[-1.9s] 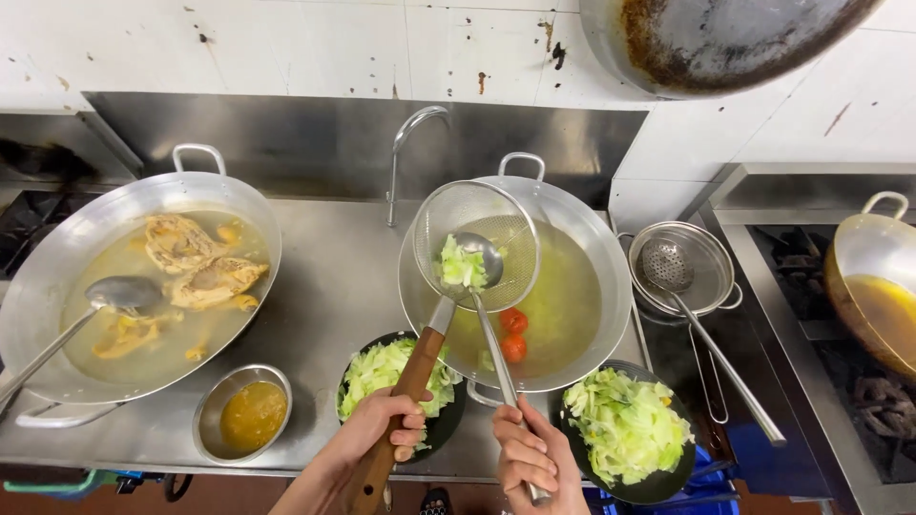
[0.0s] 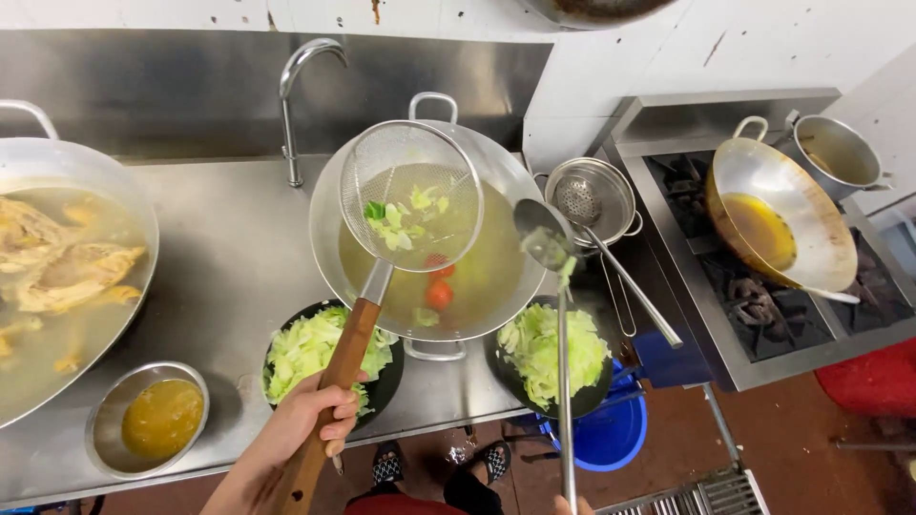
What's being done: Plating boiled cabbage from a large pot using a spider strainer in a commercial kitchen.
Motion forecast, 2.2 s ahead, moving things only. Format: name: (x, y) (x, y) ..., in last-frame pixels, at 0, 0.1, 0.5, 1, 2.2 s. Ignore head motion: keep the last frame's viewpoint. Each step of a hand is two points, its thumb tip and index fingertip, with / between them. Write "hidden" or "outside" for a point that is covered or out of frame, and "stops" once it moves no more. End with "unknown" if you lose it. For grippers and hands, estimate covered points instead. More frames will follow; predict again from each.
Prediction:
spider strainer with wooden handle: (379, 278) (382, 283) (390, 294) (368, 268) (615, 215)
long-handled metal ladle: hidden hidden (487, 266) (481, 254) (522, 281)
scoop of boiled cabbage pieces: (401, 223) (404, 226) (404, 247) (418, 229) hidden
left hand: (357, 393)/(373, 377) (360, 394)/(376, 379) (366, 388)/(381, 376) (358, 357)/(356, 356) (611, 288)/(607, 288)

